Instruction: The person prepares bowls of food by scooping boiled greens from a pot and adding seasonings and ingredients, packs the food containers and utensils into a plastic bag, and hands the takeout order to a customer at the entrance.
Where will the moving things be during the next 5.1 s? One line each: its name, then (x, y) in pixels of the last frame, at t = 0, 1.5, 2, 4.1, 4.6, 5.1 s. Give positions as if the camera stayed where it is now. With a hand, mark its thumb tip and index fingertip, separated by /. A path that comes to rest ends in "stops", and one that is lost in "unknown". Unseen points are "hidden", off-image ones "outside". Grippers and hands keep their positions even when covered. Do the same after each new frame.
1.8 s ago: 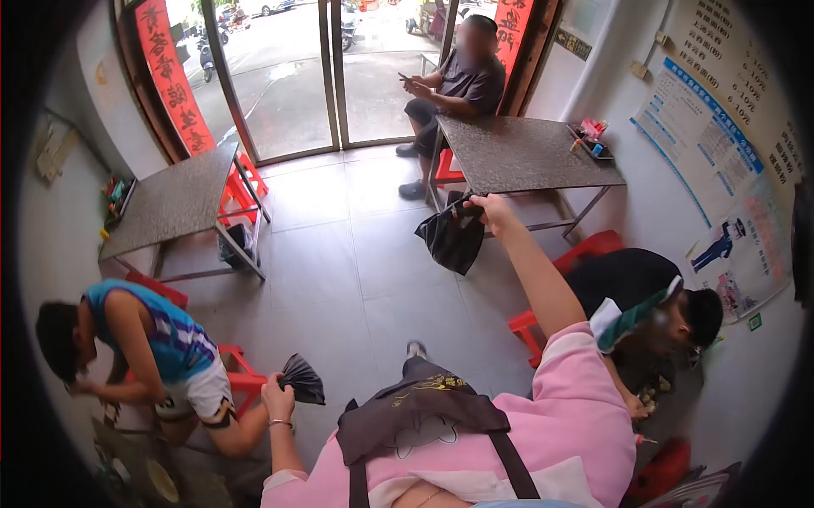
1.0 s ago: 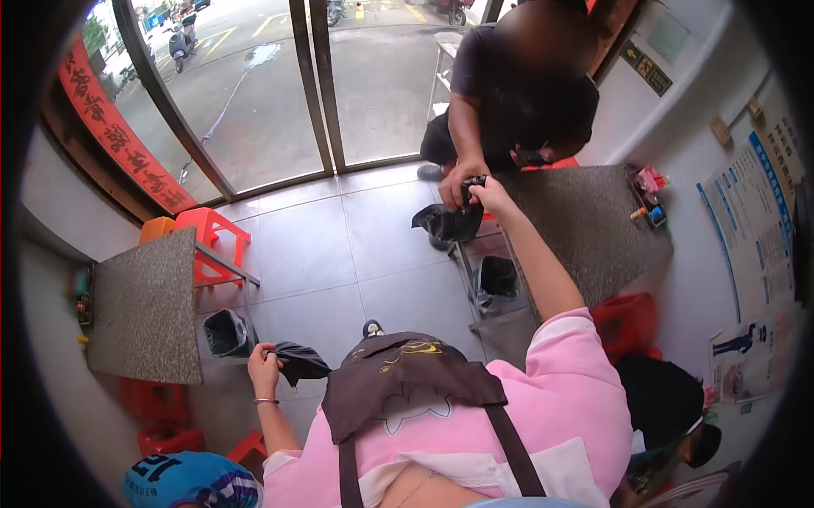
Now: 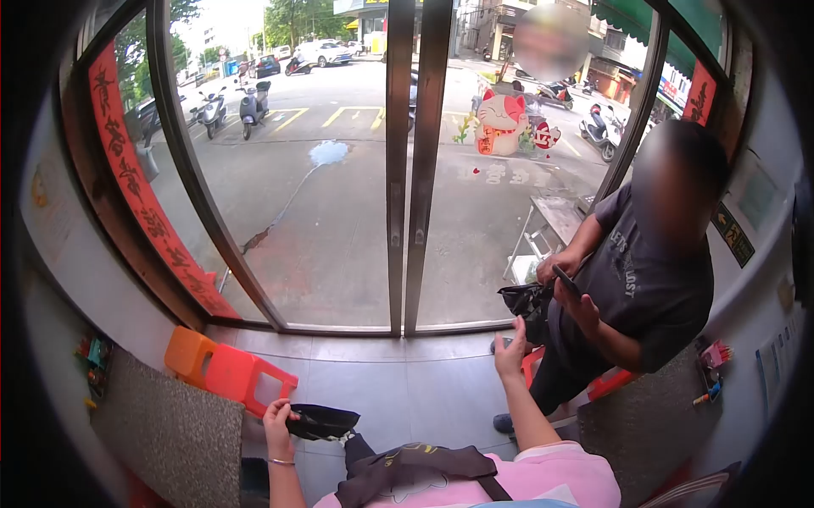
empty black plastic bag: (323, 422) (220, 261) (191, 262) hidden hidden hidden
plain sliding glass door: (303, 171) (284, 123) (273, 128) hidden hidden (221, 135)
sliding glass door with lucky cat sticker: (509, 171) (509, 171) (509, 171) (509, 171) (521, 143) (532, 114)
left hand: (287, 406)/(288, 402) (200, 259)/(202, 256) (182, 257)/(183, 257) unknown
right hand: (497, 337)/(519, 318) (401, 163)/(410, 169) (394, 170)/(396, 174) unknown

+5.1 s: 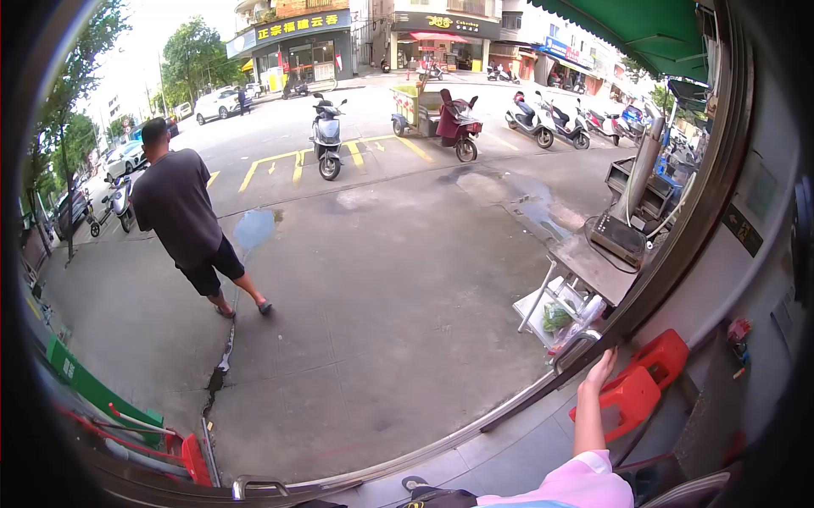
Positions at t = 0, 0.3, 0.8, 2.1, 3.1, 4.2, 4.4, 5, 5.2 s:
empty black plastic bag: hidden outside outside (562, 470) (594, 459) outside hidden hidden hidden
plain sliding glass door: (127, 472) (112, 457) (151, 492) (536, 467) (661, 424) hidden hidden hidden hidden
sliding glass door with lucky cat sticker: (674, 260) (686, 281) (685, 258) (681, 254) (695, 252) (745, 311) (758, 316) (713, 436) hidden
left hand: outside/(275, 504) outside outside (570, 450)/(534, 440) (605, 436)/(569, 425) outside unknown
right hand: (614, 348)/(614, 342) (617, 355)/(616, 347) (610, 363)/(618, 349) (629, 363)/(631, 354) (640, 379)/(640, 365) (650, 446)/(660, 433) (683, 408)/(721, 352) (650, 481)/(719, 418) unknown

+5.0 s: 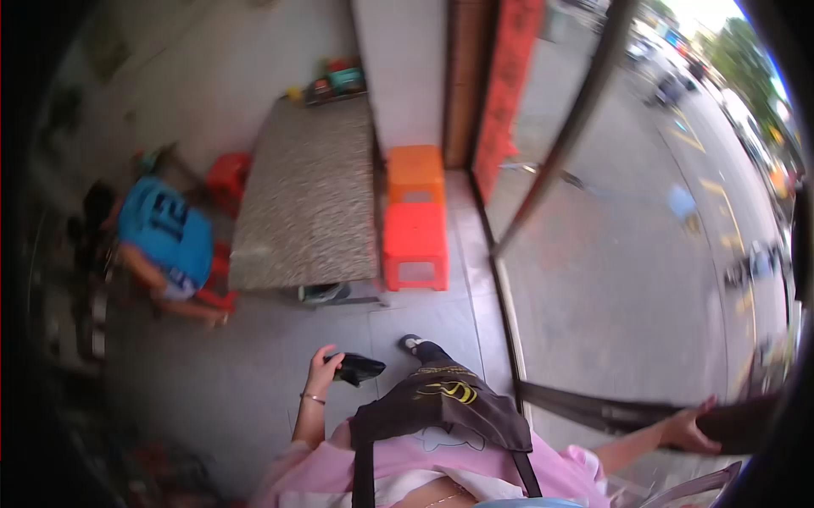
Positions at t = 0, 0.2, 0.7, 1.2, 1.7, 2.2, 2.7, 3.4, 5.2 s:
empty black plastic bag: (359, 370) (334, 367) (264, 424) (230, 473) (160, 434) (138, 424) (109, 394) hidden (58, 371)
left hand: (342, 356)/(336, 347) (314, 361)/(308, 355) (260, 434)/(257, 436) (219, 479)/(222, 482) (156, 448)/(160, 450) (133, 432)/(136, 434) (105, 404)/(107, 404) (86, 391)/(87, 392) (57, 370)/(58, 371)
right hand: (714, 385)/(722, 431) (659, 259)/(679, 267) (161, 173)/(163, 204) unknown

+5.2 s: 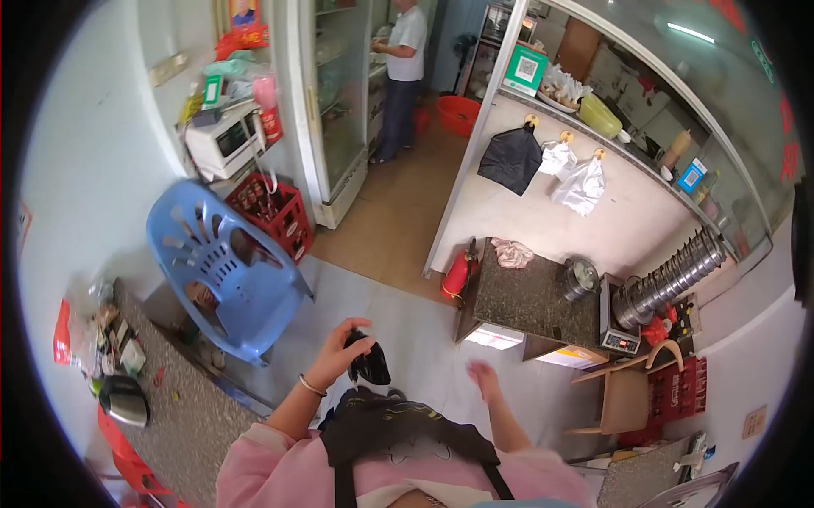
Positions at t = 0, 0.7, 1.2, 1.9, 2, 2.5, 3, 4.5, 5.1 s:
empty black plastic bag: (370, 361) (450, 169) (502, 122) (499, 113) (498, 117) (504, 123) (506, 121) hidden hidden
left hand: (372, 342)/(373, 328) (448, 160)/(463, 149) (450, 136)/(449, 132) (383, 164)/(387, 166) (384, 168)/(389, 169) (409, 155)/(409, 165) (403, 169)/(406, 171) (342, 167)/(345, 174) (322, 182)/(324, 193)
right hand: (474, 366)/(472, 362) (455, 168)/(455, 173) (512, 116)/(501, 111) (499, 98)/(501, 101) (499, 100)/(500, 102) (502, 101)/(503, 102) (506, 99)/(506, 99) (463, 78)/(469, 84) (332, 86)/(329, 91)

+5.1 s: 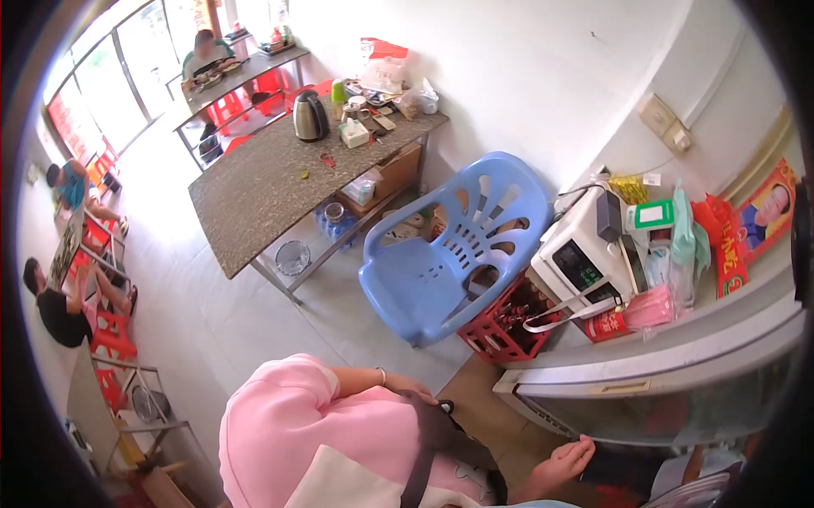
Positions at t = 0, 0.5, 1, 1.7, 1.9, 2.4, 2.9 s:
left hand: (433, 404)/(431, 401) (545, 429)/(536, 427) (589, 465)/(580, 465) (629, 473)/(625, 472) (630, 490)/(627, 489) outside unknown
right hand: (590, 443)/(584, 435) (619, 425)/(619, 418) (618, 469)/(615, 466) outside outside outside unknown

